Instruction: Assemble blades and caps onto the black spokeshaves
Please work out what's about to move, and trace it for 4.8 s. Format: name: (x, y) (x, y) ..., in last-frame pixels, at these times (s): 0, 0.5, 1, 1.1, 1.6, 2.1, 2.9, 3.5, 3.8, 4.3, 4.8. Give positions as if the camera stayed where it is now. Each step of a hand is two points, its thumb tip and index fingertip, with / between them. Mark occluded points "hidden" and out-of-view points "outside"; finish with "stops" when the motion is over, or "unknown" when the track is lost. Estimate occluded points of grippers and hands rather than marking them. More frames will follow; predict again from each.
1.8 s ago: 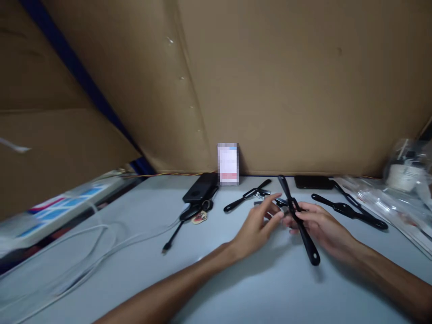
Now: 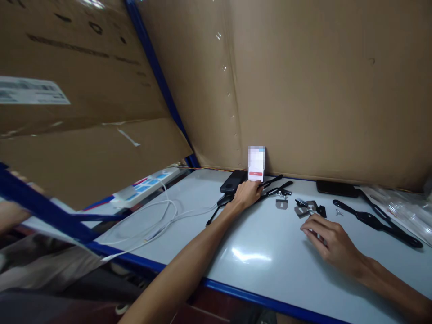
black spokeshave: (379, 212) (379, 212) (379, 212) (379, 212) (379, 212) (379, 212) (379, 212) (379, 212) (379, 212) (369, 201) (359, 191)
right hand: (305, 230)/(298, 235) (308, 229)/(299, 231) (306, 232)/(299, 236) (305, 233)/(298, 238) (306, 232)/(301, 237) (307, 229)/(302, 234) (306, 231)/(302, 238) (337, 194)/(331, 197) (369, 205)/(370, 202) unknown

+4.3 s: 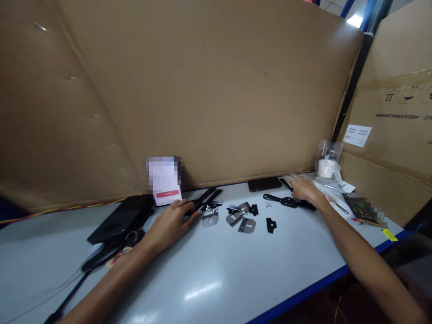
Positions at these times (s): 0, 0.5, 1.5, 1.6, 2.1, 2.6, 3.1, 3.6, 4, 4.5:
black spokeshave: (287, 187) (279, 181) (235, 250) (235, 250) (238, 251) (240, 250) (242, 251) stops
slotted steel blade: (247, 226) (247, 226) (247, 226) (247, 226) (247, 226) (249, 227) (249, 214) (247, 214) (254, 214) (248, 221)
left hand: (202, 211)/(196, 216) (201, 211)/(197, 215) (209, 213)/(213, 213) (224, 229)/(225, 228) (241, 258)/(232, 250) (242, 259)/(232, 248) (243, 260)/(233, 249) (243, 257)/(234, 248) (239, 255)/(234, 247) (240, 256)/(228, 254)

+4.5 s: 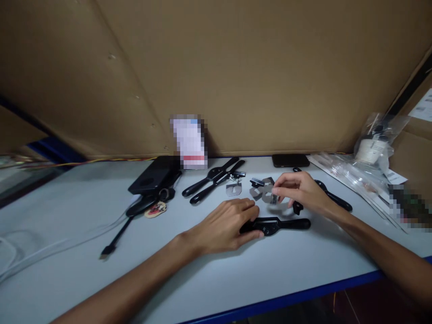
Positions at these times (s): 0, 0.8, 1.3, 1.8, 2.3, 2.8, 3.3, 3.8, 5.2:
slotted steel blade: (277, 199) (267, 228) (267, 232) (267, 233) (268, 233) (267, 232) (265, 233) hidden hidden
black spokeshave cap: (297, 208) hidden hidden hidden (297, 207) (273, 213) (268, 232) stops
small silver thumbscrew: hidden hidden hidden hidden hidden hidden hidden (288, 174) (269, 231)
left hand: (265, 232)/(252, 227) (266, 240)/(249, 228) (268, 245)/(247, 231) (268, 246)/(246, 231) (268, 246)/(245, 233) (267, 246)/(245, 231) (268, 245)/(248, 230) (269, 246)/(246, 233) (267, 244)/(249, 230)
right hand: (273, 193)/(273, 193) (267, 215)/(262, 216) (266, 214)/(258, 219) (272, 201)/(265, 203) (306, 206)/(291, 205) (275, 212)/(275, 213) (269, 227)/(266, 231) (288, 175)/(286, 179) (271, 231)/(267, 235)

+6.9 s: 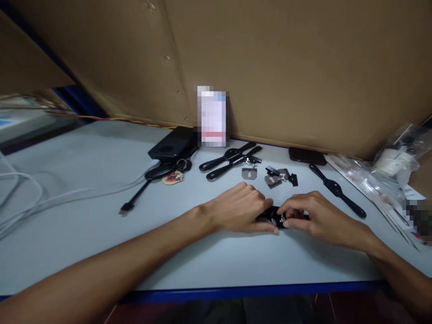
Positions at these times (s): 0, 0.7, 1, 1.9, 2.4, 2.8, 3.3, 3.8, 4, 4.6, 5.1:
left hand: (278, 232)/(261, 214) (279, 234)/(259, 215) (281, 232)/(258, 217) (278, 234)/(258, 216) (277, 230)/(256, 217) (277, 228)/(256, 217) (277, 227)/(256, 216) (277, 226)/(257, 216) (275, 221)/(257, 216) (274, 219)/(255, 218) (277, 232)/(256, 217)
right hand: (284, 223)/(277, 222) (286, 212)/(290, 225) (287, 223)/(294, 238) (286, 219)/(289, 233) (288, 227)/(297, 221) (288, 224)/(295, 216) (290, 219)/(298, 217) (292, 221)/(300, 218) (292, 219)/(298, 219) (291, 218)/(297, 218) (294, 215)/(282, 220)

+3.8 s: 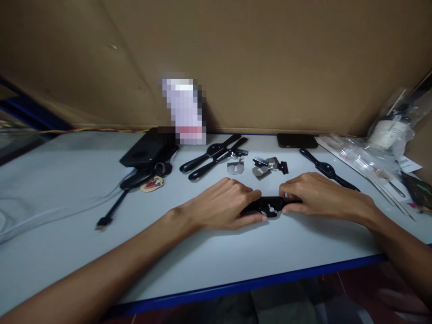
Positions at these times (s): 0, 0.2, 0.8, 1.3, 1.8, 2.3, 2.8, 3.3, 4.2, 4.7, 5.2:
left hand: (268, 216)/(248, 209) (265, 211)/(248, 209) (264, 210)/(245, 211) (269, 222)/(247, 210) (276, 225)/(248, 208) (275, 218)/(253, 207) (274, 217)/(254, 207) (277, 218)/(254, 206) (277, 218)/(254, 206) (277, 219)/(254, 207) (278, 222)/(250, 210)
right hand: (285, 208)/(292, 205) (284, 207)/(291, 206) (283, 206)/(289, 206) (284, 203)/(272, 209) (278, 206)/(281, 214) (277, 207)/(281, 214) (280, 205)/(274, 212) (281, 210)/(269, 215) (280, 210)/(265, 211) (277, 213)/(265, 210) (288, 207)/(292, 205)

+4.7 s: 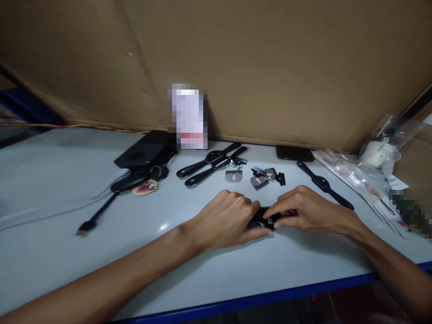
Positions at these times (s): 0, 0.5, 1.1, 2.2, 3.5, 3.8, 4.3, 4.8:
black spokeshave: (267, 217) (268, 217) (265, 220) (262, 221) (260, 213) (266, 211) (338, 169) (335, 173)
left hand: (273, 232)/(249, 218) (273, 235)/(245, 221) (268, 238)/(242, 227) (267, 239)/(246, 222) (269, 225)/(242, 221) (269, 210)/(245, 216) (261, 200)/(243, 212) (261, 203)/(242, 214)
right hand: (273, 226)/(262, 222) (284, 219)/(288, 218) (277, 225)/(283, 221) (268, 229)/(262, 226) (263, 239)/(261, 210) (264, 226)/(268, 207) (334, 179)/(341, 175) (332, 180)/(334, 174)

